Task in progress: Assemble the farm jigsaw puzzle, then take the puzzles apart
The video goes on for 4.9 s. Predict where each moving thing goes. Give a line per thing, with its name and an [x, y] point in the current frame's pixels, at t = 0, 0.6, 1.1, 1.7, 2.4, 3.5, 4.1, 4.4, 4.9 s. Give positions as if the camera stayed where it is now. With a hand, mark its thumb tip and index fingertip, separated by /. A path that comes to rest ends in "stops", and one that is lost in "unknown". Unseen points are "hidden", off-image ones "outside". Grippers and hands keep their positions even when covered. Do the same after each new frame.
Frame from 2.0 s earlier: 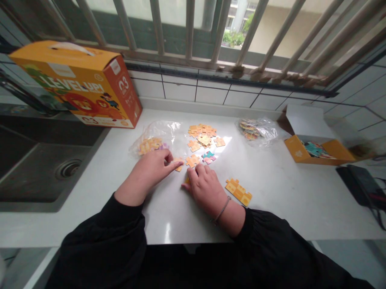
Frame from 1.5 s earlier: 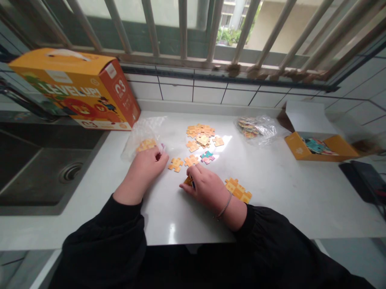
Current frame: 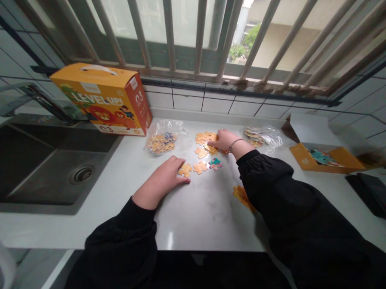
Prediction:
section of joined yellow-orange puzzle pieces: [206, 137] [213, 137] [231, 147] [218, 149] [213, 153] [212, 153] [210, 155] [207, 155] [199, 152]
left hand: [188, 181]/[187, 167] [192, 174]/[188, 165] [214, 168]/[209, 160] [216, 157]/[209, 156] [210, 157]/[203, 157] [212, 159]/[206, 158] [213, 161]/[208, 160] [211, 161]/[208, 159] [200, 155]/[197, 152]
right hand: [209, 142]/[218, 138] [212, 144]/[217, 142] [227, 143]/[225, 147] [217, 152]/[216, 151] [215, 153]/[217, 153] [217, 153]/[215, 146] [213, 156]/[212, 158] [237, 141]/[234, 144] [236, 142]/[234, 139]

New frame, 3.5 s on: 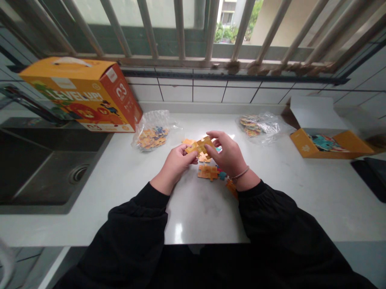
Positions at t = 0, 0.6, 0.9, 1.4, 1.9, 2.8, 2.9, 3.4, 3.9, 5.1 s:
section of joined yellow-orange puzzle pieces: [198, 146] [196, 149] [193, 149] [187, 146] [189, 147] [193, 147] [194, 146] [194, 149] [193, 149] hidden
left hand: [202, 153]/[197, 151] [203, 155]/[199, 154] [201, 155]/[198, 153] [191, 149]/[188, 146] [190, 153]/[187, 144] [191, 149]/[188, 144] [191, 149]/[187, 143] [196, 152]/[194, 147] [195, 154]/[192, 144] [199, 163]/[195, 150]
right hand: [206, 145]/[205, 138] [204, 149]/[203, 151] [227, 131]/[224, 136] [227, 133]/[226, 130] [207, 148]/[208, 146] [207, 148]/[203, 149] [206, 148]/[203, 147] [210, 142]/[210, 141] [202, 159]/[206, 151] [202, 156]/[203, 142]

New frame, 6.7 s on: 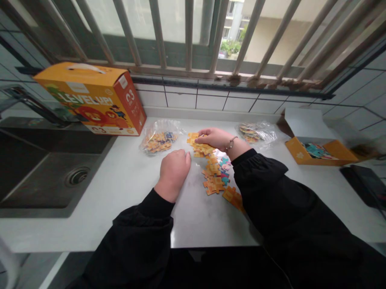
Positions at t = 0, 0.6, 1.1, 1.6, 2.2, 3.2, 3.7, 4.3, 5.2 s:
clear plastic bag of puzzle pieces: [160, 138] [157, 140] [153, 135] [141, 138] [152, 141] stops
teal and pink puzzle piece: [226, 165] [226, 165] [226, 165] [224, 162] [226, 167] [222, 175] hidden hidden hidden
stack of yellow puzzle pieces: [197, 140] [165, 137] hidden hidden hidden hidden hidden hidden hidden
thick stack of yellow puzzle pieces: hidden hidden hidden hidden hidden hidden [217, 170] [216, 169] [220, 177]
left hand: [187, 154]/[184, 159] [181, 155]/[183, 158] [170, 143]/[165, 129] [166, 141]/[160, 129] [211, 189]/[214, 168] [200, 166]/[199, 158] [204, 171]/[204, 164] [205, 171]/[207, 166] [198, 159]/[196, 152]
right hand: [193, 143]/[197, 143] [157, 130]/[156, 131] [206, 129]/[203, 130] [221, 170]/[222, 160] [221, 173]/[219, 164] [218, 185]/[221, 174] [214, 168]/[217, 166] [212, 179]/[213, 161] [215, 186]/[212, 168]

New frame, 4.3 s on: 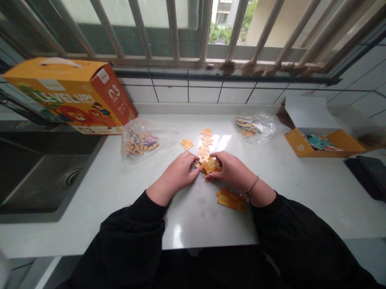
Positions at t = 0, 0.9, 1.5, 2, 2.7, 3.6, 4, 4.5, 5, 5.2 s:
thick stack of yellow puzzle pieces: [210, 166] [215, 175] [206, 177] [205, 176] [205, 166] [205, 154] [205, 155] [210, 146] [205, 140] [209, 134]
left hand: [199, 169]/[201, 163] [191, 156]/[190, 150] [195, 163]/[195, 156] [190, 159]/[190, 154] [198, 163]/[203, 160] [192, 156]/[196, 152] [191, 159]/[197, 149] [189, 155]/[192, 147] [193, 157]/[195, 154] [218, 186]/[211, 174]
right hand: [207, 177]/[208, 158] [210, 184]/[207, 165] [205, 185]/[208, 178] [201, 187]/[197, 170] [202, 176]/[205, 162] [201, 159]/[208, 150] [199, 161]/[204, 148] [201, 148]/[208, 147] [199, 147]/[205, 137] [201, 140]/[207, 132]

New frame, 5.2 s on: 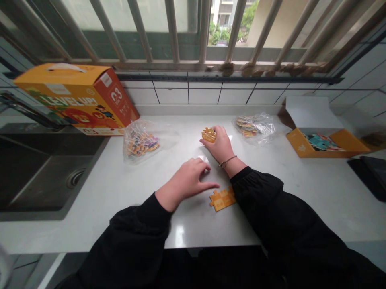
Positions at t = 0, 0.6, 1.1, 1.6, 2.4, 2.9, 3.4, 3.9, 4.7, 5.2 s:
clear plastic bag of puzzle pieces: [141, 141] [141, 141] [141, 141] [141, 141] [141, 141] [141, 141] [141, 141] [141, 141] [164, 142] [191, 154]
strip of joined yellow puzzle pieces: [223, 199] [203, 171] [187, 150] [191, 151] [194, 151] [195, 155] [192, 157] hidden hidden hidden
thick stack of yellow puzzle pieces: [209, 135] [205, 132] [207, 142] [206, 147] [211, 147] [210, 146] [206, 150] [196, 160] [204, 154] [200, 152]
left hand: [218, 186]/[211, 175] [205, 181]/[204, 172] [187, 154]/[187, 149] [192, 153]/[189, 148] [181, 141]/[183, 145] [183, 142]/[185, 147] [192, 150]/[189, 151] [185, 148]/[183, 141] [190, 157]/[187, 166] [212, 185]/[210, 189]
right hand: [202, 141]/[207, 133] [201, 138]/[206, 129] [199, 144]/[205, 139] [198, 150]/[205, 143] [202, 145]/[209, 144] [203, 143]/[209, 142] [198, 148]/[204, 145] [193, 168]/[193, 155] [196, 157]/[200, 154] [197, 147]/[195, 147]

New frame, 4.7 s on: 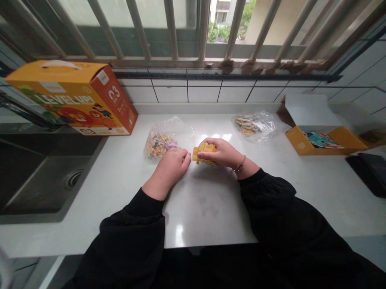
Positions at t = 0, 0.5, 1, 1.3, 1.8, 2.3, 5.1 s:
clear plastic bag of puzzle pieces: [165, 140] [192, 152] [204, 135] [202, 128] [210, 120] [213, 126] [213, 126]
small open orange box of puzzle pieces: [323, 140] [323, 140] [323, 140] [323, 140] [323, 140] [323, 140] [295, 140]
left hand: [191, 156]/[188, 165] [213, 184]/[211, 188] [211, 170]/[209, 156] [198, 160]/[198, 150] [200, 159]/[194, 146] [199, 159]/[197, 151] [201, 164]/[202, 163]
right hand: [197, 156]/[201, 153] [197, 146]/[196, 146] unknown

